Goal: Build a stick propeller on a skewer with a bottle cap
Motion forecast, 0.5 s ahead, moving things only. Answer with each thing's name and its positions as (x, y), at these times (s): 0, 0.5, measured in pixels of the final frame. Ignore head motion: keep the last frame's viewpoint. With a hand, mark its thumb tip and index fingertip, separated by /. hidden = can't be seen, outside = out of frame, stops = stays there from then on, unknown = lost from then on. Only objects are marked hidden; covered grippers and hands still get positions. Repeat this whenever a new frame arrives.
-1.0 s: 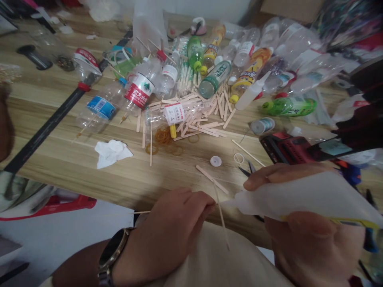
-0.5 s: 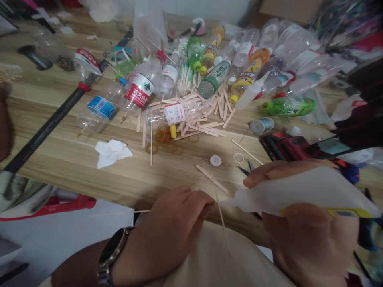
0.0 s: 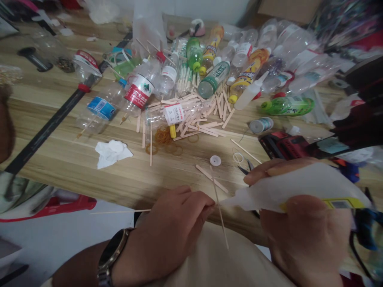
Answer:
right hand: (296, 195)/(270, 179) (298, 187)/(275, 183)

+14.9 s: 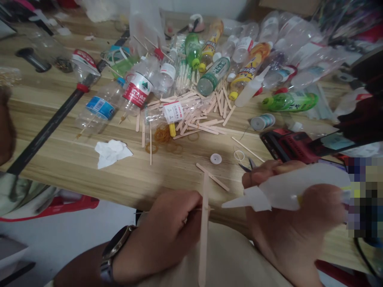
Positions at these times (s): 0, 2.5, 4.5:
skewer with a popsicle stick blade: (205, 222) (214, 215) (212, 217)
left hand: (201, 207)/(194, 225) (195, 209)/(208, 218) (203, 214)/(208, 224)
right hand: (327, 184)/(283, 175) (316, 215)/(285, 189) unknown

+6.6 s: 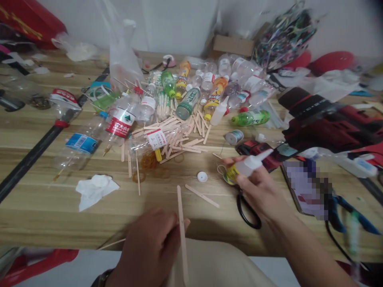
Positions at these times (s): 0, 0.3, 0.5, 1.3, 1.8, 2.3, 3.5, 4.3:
small white glue bottle with yellow label: (244, 167) (212, 155) (210, 158) stops
skewer with a popsicle stick blade: (182, 227) (178, 221) (177, 219) (169, 205) (183, 209) (194, 214) (195, 227) (198, 234)
wooden popsicle stick with a hole: (202, 196) (202, 196) (202, 196) (198, 192) (195, 188) (195, 195) (189, 205) (190, 212)
left hand: (179, 221)/(169, 245) (173, 218)/(170, 237) (174, 220)/(171, 237) (165, 215)/(175, 208) (179, 219)/(184, 237) (182, 218)/(190, 224) (181, 229)/(191, 241) (187, 226)/(201, 242)
right hand: (236, 174)/(235, 161) (203, 162)/(204, 152) (203, 165)/(202, 153) (205, 194)/(204, 198) (205, 198)/(199, 201) (205, 205)/(202, 211) (206, 223)/(197, 226) (207, 230)/(198, 235)

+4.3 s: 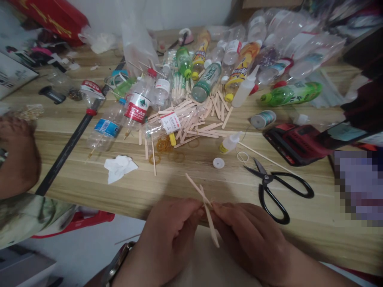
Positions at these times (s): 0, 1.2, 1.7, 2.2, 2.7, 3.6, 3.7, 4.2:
skewer with a popsicle stick blade: (209, 216) (212, 213) (215, 219) (214, 223) (213, 208) (217, 220) (217, 218) (228, 210)
wooden popsicle stick with a hole: (202, 194) (206, 190) (209, 196) (216, 223) hidden (233, 245) (233, 241) hidden
left hand: (198, 207)/(212, 224) (198, 206)/(207, 223) (204, 207)/(213, 223) (197, 207)/(199, 220) (203, 219)/(213, 211) (209, 219)/(226, 228) (209, 216)/(225, 225) (192, 203)/(210, 193)
right hand: (220, 214)/(209, 217) (224, 214)/(210, 209) (224, 216)/(210, 211) (221, 221)/(215, 218) (219, 209)/(214, 214) (228, 218)/(215, 228) (228, 218)/(217, 226) (232, 205)/(234, 215)

